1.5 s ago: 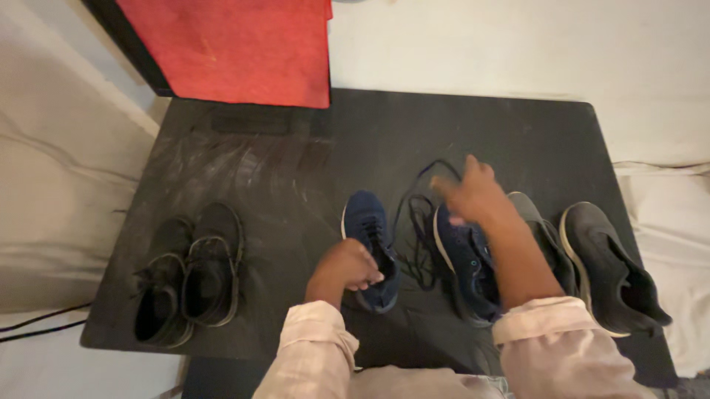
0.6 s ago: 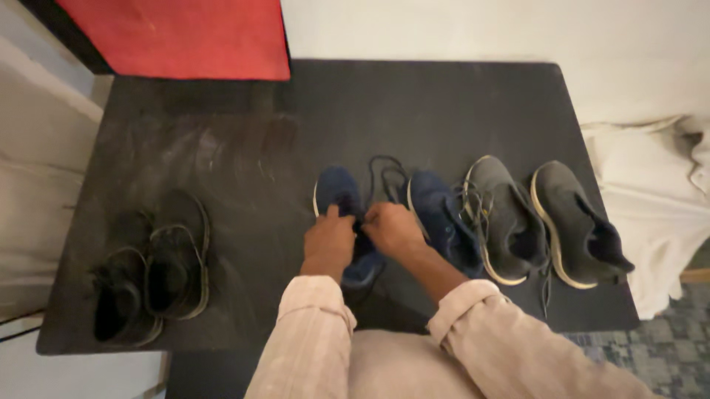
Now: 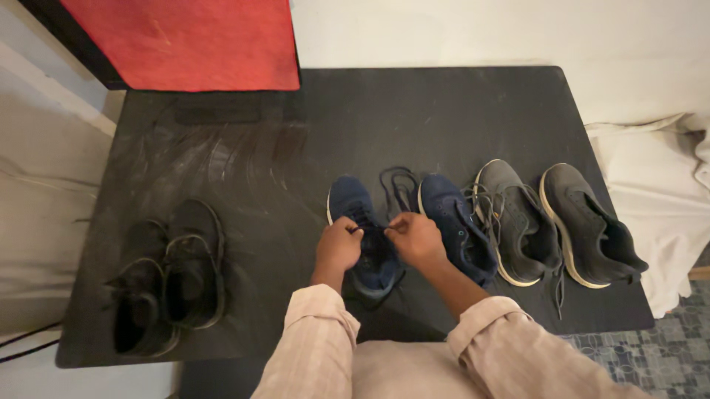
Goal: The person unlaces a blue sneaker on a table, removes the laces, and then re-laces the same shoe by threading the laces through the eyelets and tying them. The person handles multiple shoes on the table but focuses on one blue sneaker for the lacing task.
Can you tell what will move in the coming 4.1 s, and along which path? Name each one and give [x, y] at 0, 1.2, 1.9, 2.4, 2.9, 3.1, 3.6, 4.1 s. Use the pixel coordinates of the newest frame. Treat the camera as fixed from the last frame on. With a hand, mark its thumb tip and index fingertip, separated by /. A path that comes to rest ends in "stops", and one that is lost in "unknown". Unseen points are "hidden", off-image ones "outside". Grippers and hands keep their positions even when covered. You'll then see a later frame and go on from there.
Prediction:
navy blue sneaker: [364, 236] [366, 233] [366, 236] [367, 232] [368, 233] [368, 234] [353, 235] [346, 239]
navy shoelace: [373, 228] [368, 223] [368, 224] [367, 223] [364, 218] [363, 215] [352, 227] [334, 227]
left hand: [360, 229]/[354, 226] [354, 218]/[347, 223] [363, 219]/[360, 220] [372, 231]/[354, 218] [379, 223]/[370, 221] [373, 219]/[362, 225] [352, 221]/[345, 231] [324, 209]/[329, 216]
right hand: [384, 231]/[391, 225] [383, 233]/[384, 221] [376, 231]/[374, 221] [376, 222]/[380, 215] [362, 215]/[362, 207] [374, 210]/[371, 202] [369, 234]/[373, 231] [375, 231]/[381, 229]

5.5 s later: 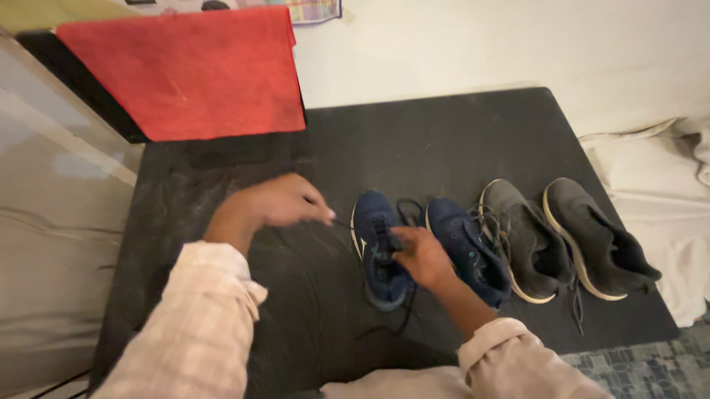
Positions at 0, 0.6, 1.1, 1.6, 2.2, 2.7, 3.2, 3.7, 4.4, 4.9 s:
navy blue sneaker: [379, 247] [373, 242] [371, 243] [380, 245] [375, 251] [369, 254] [370, 255] [370, 253] [365, 253] [372, 263]
navy shoelace: [346, 226] [374, 237] [390, 235] [398, 246] [369, 238] [363, 250] [368, 243] [364, 249] [364, 244] [365, 238]
left hand: [328, 218]/[325, 222] [369, 297]/[363, 299] [372, 248]/[355, 229] [371, 246]/[364, 239] [355, 252]/[348, 251] [371, 260]/[354, 250] [371, 259]/[356, 247] [371, 258]/[359, 246] [358, 247]/[355, 243] [368, 224]/[367, 225]
right hand: [395, 255]/[394, 232] [394, 265]/[405, 250] [403, 231]/[411, 236] [466, 291]/[465, 287] [382, 244]/[376, 236] [373, 251]/[374, 250] [381, 242]/[374, 226] [380, 243]/[373, 242] [373, 258]/[370, 238] [361, 253]/[363, 251]

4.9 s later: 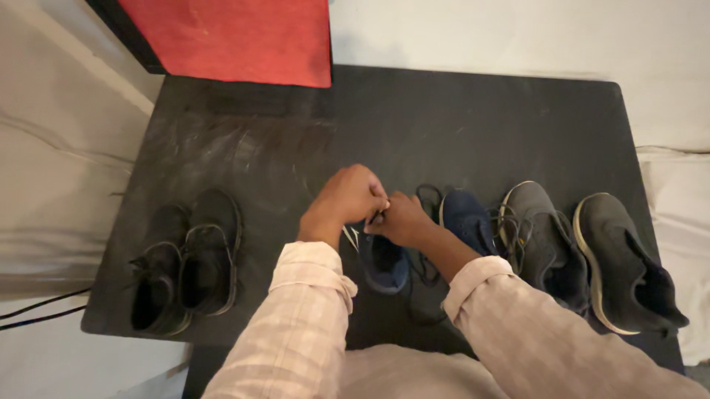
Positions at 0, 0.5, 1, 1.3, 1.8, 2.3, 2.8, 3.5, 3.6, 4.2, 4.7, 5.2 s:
navy blue sneaker: [377, 244] [370, 233] [372, 234] [373, 231] [372, 240] [373, 240] [367, 241] stops
navy shoelace: [376, 216] [381, 192] [387, 197] [369, 222] [369, 215] [385, 179] [353, 148] [309, 183] [313, 184] [348, 230] [356, 223] [373, 227]
left hand: [381, 203]/[380, 204] [377, 242]/[368, 217] [359, 226]/[356, 226] [359, 223]/[355, 228] [367, 225]/[361, 222] [373, 244]/[367, 227] [363, 157]/[370, 156] [300, 140]/[306, 141] [281, 141]/[288, 143] [297, 192]/[302, 192] [328, 235]/[322, 228] [358, 239]/[355, 223]
right hand: [369, 230]/[372, 228] [374, 200]/[372, 197] [393, 222]/[413, 193] [392, 255]/[401, 234] [377, 222]/[374, 201] [374, 161]/[373, 162] [356, 134]/[357, 135] [388, 264]/[401, 264] [399, 257]/[402, 260] [400, 197]/[402, 203] [378, 207]/[379, 213] [396, 231]/[397, 220]

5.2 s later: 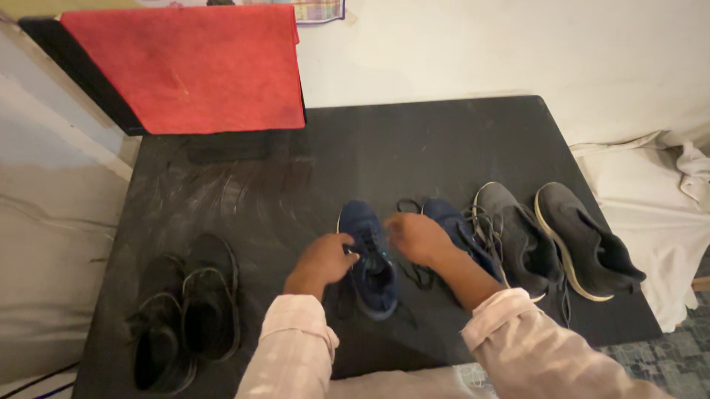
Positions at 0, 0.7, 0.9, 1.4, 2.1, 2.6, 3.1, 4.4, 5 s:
navy shoelace: [369, 242] [375, 255] [369, 257] [354, 262] [354, 262] [366, 238] [369, 248] [365, 217] [349, 233]
left hand: [357, 256]/[352, 242] [372, 273]/[357, 241] [421, 282]/[423, 200] [499, 294]/[544, 257] [360, 220]/[367, 205] [365, 244]/[359, 230] [368, 271]/[360, 248] [340, 211]/[333, 226] [337, 201]/[342, 217]
right hand: [391, 243]/[389, 233] [384, 258]/[386, 257] [384, 249]/[383, 248] [362, 244]/[356, 233] [317, 296]/[307, 207] [374, 248]/[374, 221] [376, 257]/[381, 248] [382, 215]/[380, 218] [390, 218]/[385, 214]

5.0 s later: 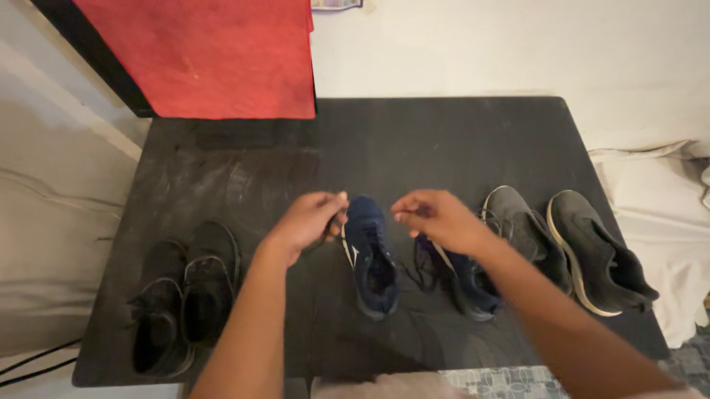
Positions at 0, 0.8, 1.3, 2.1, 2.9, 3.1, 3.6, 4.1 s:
navy blue sneaker: [369, 256] [369, 256] [375, 250] [377, 248] [381, 248] [383, 244] [379, 253] [380, 251]
navy shoelace: [353, 231] [360, 207] [377, 238] [381, 237] [373, 238] [380, 232] [373, 230] [381, 248]
left hand: [343, 198]/[347, 214] [360, 182]/[353, 196] [376, 264]/[372, 238] [373, 256]/[371, 240] [362, 233]/[357, 235] [367, 247]/[357, 235] [372, 256]/[365, 238] [379, 260]/[374, 247]
right hand: [396, 219]/[391, 214] [379, 259]/[378, 256] [379, 239]/[377, 228] [390, 235]/[388, 231] [383, 245]/[386, 240] [385, 237]/[388, 232] [379, 223]/[377, 221] [389, 249]/[396, 247]

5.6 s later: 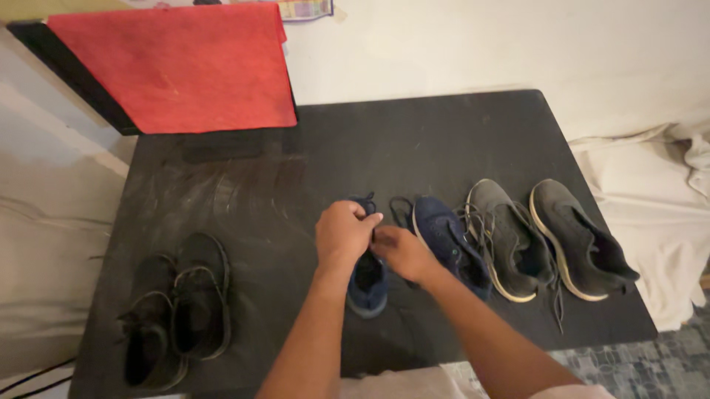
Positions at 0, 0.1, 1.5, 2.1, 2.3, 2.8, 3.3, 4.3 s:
navy shoelace: [372, 231] [371, 227] [382, 254] [389, 238] [386, 245] [376, 255] [376, 255] [382, 246]
left hand: [377, 215]/[362, 222] [376, 212]/[361, 221] [366, 265]/[361, 241] [376, 240]/[370, 237] [378, 259]/[378, 247] [338, 233]/[332, 229] [349, 250]/[352, 242] [383, 214]/[389, 217]
right hand: [375, 241]/[369, 236] [372, 240]/[372, 239] [395, 264]/[407, 255] [416, 232]/[429, 233] [407, 247]/[413, 254] [409, 224]/[422, 208] [387, 283]/[397, 275] [397, 256]/[397, 262]

